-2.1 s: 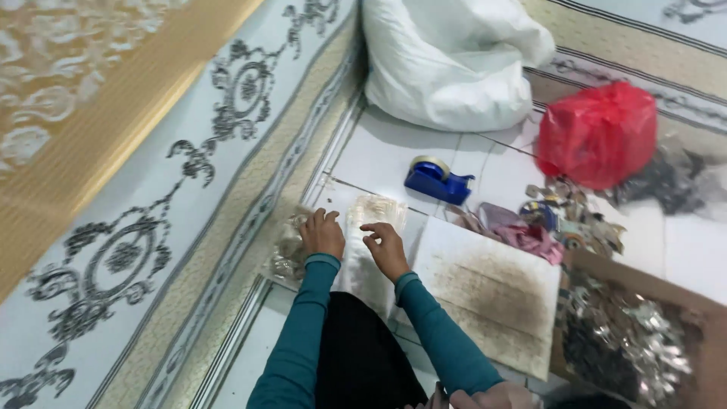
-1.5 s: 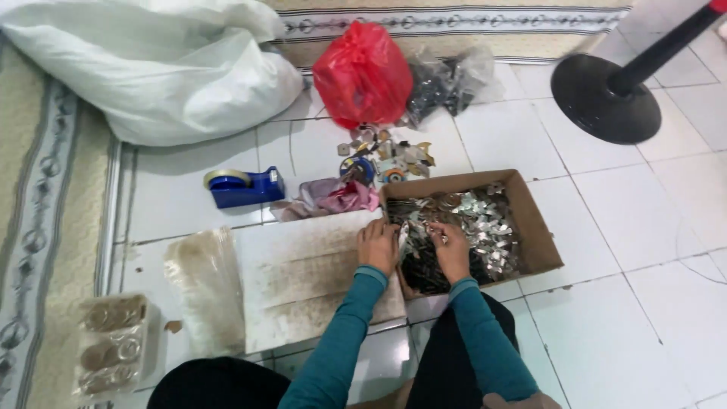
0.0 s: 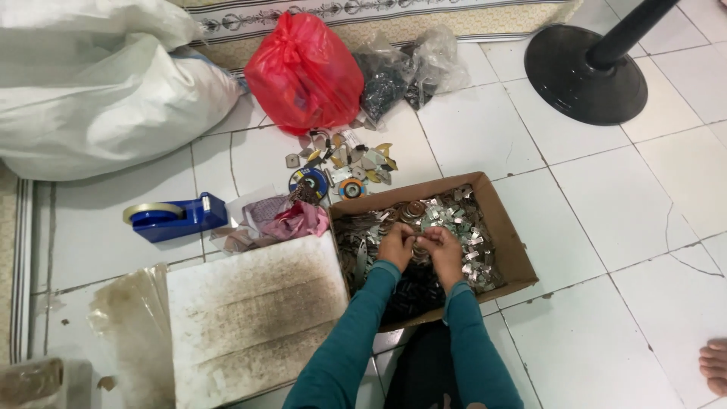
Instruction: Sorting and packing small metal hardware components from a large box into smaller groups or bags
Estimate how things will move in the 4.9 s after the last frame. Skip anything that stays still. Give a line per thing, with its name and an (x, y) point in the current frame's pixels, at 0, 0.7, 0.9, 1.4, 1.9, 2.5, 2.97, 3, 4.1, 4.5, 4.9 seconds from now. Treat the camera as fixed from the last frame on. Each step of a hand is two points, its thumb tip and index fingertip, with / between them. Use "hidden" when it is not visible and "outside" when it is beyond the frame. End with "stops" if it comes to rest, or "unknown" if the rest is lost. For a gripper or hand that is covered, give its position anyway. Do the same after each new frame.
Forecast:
round silver metal ring piece: (416, 236) (245, 274) (248, 271) stops
round silver metal ring piece: hidden hidden hidden hidden hidden (417, 238) (421, 236) (423, 235) (324, 250) (259, 290) (256, 290)
left hand: (411, 237)/(410, 233) (247, 270)/(244, 266) (251, 265)/(248, 263) (324, 244)/(325, 238) (407, 248)/(408, 236) (411, 243)/(409, 235) (414, 234)/(413, 231) (414, 234)/(413, 232) (321, 249)/(316, 250) (261, 285)/(255, 288) (260, 286)/(252, 287)
right hand: (415, 239)/(424, 230) (260, 265)/(263, 260) (263, 261)/(269, 258) (348, 231)/(352, 227) (421, 248)/(420, 236) (416, 244)/(418, 241) (428, 229)/(424, 229) (428, 229)/(423, 229) (329, 249)/(336, 243) (271, 279)/(281, 276) (269, 282)/(281, 281)

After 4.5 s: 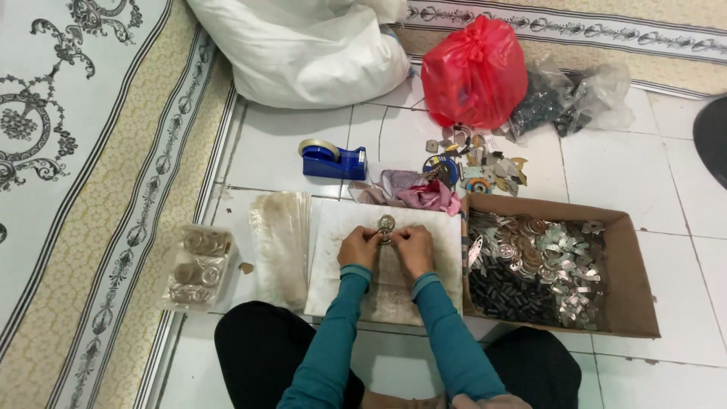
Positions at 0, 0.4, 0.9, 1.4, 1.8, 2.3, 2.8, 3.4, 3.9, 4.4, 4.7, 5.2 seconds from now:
round silver metal ring piece: hidden hidden hidden hidden hidden (531, 241) (535, 240) (411, 238) (380, 243) stops
left hand: (381, 235)/(374, 236) (380, 235)/(372, 234) (504, 231)/(502, 230) (514, 260)/(517, 249) (516, 260)/(517, 248) (522, 243)/(520, 238) (519, 239)/(517, 236) (405, 240)/(401, 232) (378, 244)/(372, 238) (448, 229)/(445, 220) (525, 250)/(525, 244) (512, 265)/(514, 254)
right hand: (390, 234)/(396, 235) (389, 235)/(399, 238) (506, 238)/(512, 235) (528, 260)/(530, 252) (523, 262)/(525, 252) (525, 249)/(532, 245) (536, 242)/(539, 236) (412, 242)/(417, 236) (384, 241)/(390, 239) (451, 231)/(453, 226) (544, 250)/(546, 247) (525, 263)/(528, 258)

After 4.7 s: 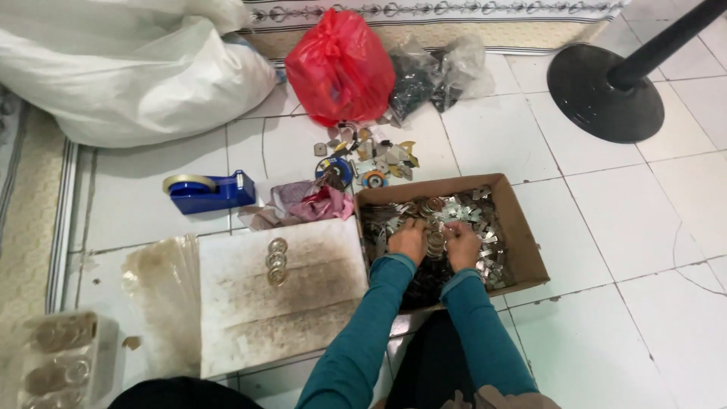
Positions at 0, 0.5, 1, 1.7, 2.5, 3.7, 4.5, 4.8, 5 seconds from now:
round silver metal ring piece: hidden (439, 238) (439, 236) (437, 228) (374, 227) (282, 289) (275, 293) stops
left hand: (427, 233)/(426, 227) (426, 247)/(426, 235) (427, 248)/(429, 232) (427, 232)/(429, 224) (372, 222)/(367, 224) (281, 280)/(272, 280) (424, 239)/(416, 237) (431, 238)/(424, 233) (429, 242)/(424, 233)
right hand: (447, 226)/(448, 223) (436, 242)/(438, 236) (437, 243)/(441, 234) (445, 227)/(444, 223) (380, 223)/(382, 215) (293, 278)/(306, 265) (451, 235)/(457, 232) (439, 239)/(445, 231) (432, 242)/(438, 231)

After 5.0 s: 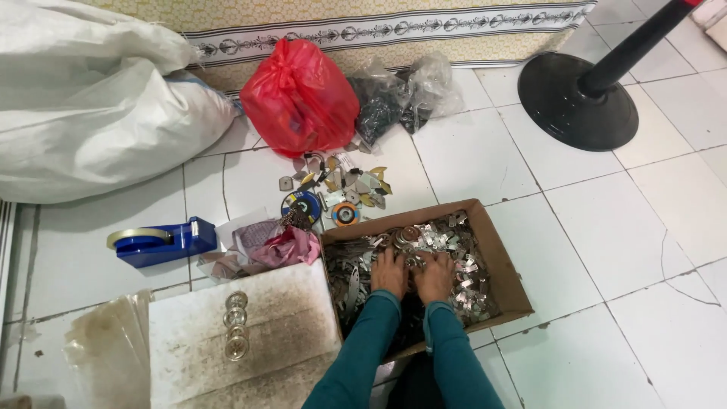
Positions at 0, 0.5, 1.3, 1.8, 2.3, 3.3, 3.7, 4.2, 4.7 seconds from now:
round silver metal ring piece: hidden (412, 262) (407, 262) (353, 288) (246, 361) (262, 351) (231, 377) stops
left hand: (409, 268)/(403, 259) (407, 268)/(404, 256) (405, 263)/(398, 263) (358, 279)/(350, 282) (253, 351)/(247, 358) (271, 332)/(267, 329) (383, 275)/(380, 271) (402, 268)/(399, 259) (406, 261)/(407, 252)
right hand: (411, 268)/(418, 255) (412, 266)/(417, 257) (411, 263)/(412, 258) (364, 277)/(363, 270) (257, 348)/(256, 342) (274, 336)/(274, 330) (388, 274)/(392, 268) (418, 266)/(422, 255) (415, 266)/(418, 253)

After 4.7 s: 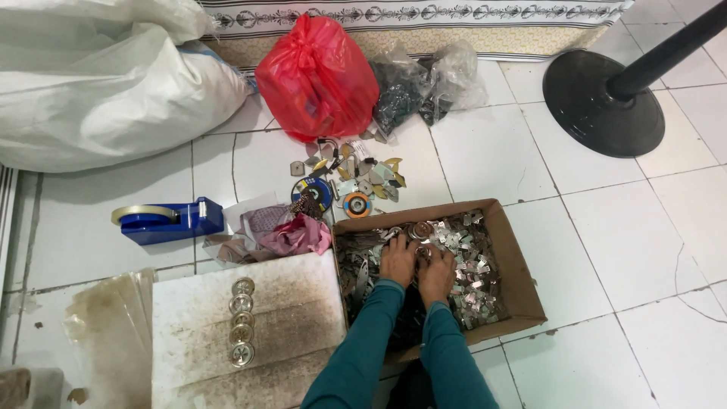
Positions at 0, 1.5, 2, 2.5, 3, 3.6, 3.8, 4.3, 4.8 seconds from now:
round silver metal ring piece: (421, 253) (257, 287) (265, 283) (257, 288) stops
left hand: (414, 253)/(415, 244) (257, 289)/(248, 290) (262, 283)/(257, 280) (407, 260)/(404, 252) (415, 266)/(414, 256) (411, 270)/(411, 260) (412, 271)/(411, 261) (415, 261)/(410, 258) (409, 256)/(404, 256)
right hand: (422, 258)/(426, 245) (263, 282)/(270, 277) (266, 276)/(279, 267) (419, 249)/(423, 247) (428, 269)/(425, 257) (425, 270)/(423, 257) (424, 271)/(426, 257) (422, 261)/(427, 258) (412, 257)/(420, 253)

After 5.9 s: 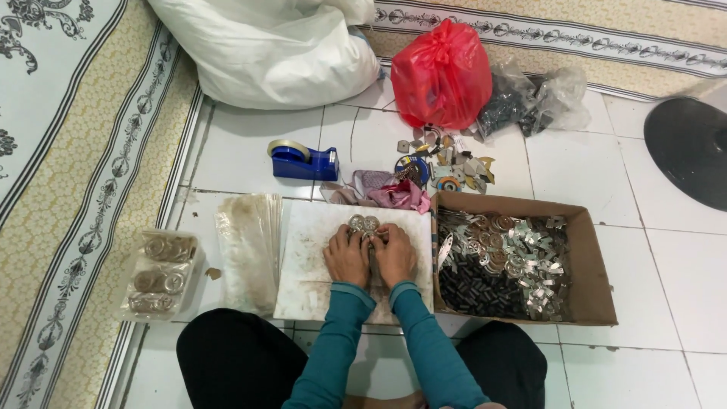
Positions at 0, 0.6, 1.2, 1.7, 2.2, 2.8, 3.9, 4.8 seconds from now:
round silver metal ring piece: hidden hidden hidden (489, 260) (489, 249) (451, 235) (368, 243) (352, 262)
left hand: (368, 239)/(360, 235) (399, 228)/(397, 217) (478, 257)/(485, 245) (477, 259)/(485, 247) (488, 250)/(486, 243) (449, 231)/(441, 231) (376, 246)/(365, 243) (486, 264)/(485, 260)
right hand: (373, 238)/(380, 233) (401, 226)/(402, 222) (497, 256)/(502, 249) (495, 258)/(497, 252) (499, 249)/(503, 246) (457, 232)/(460, 230) (380, 241)/(381, 238) (499, 266)/(501, 258)

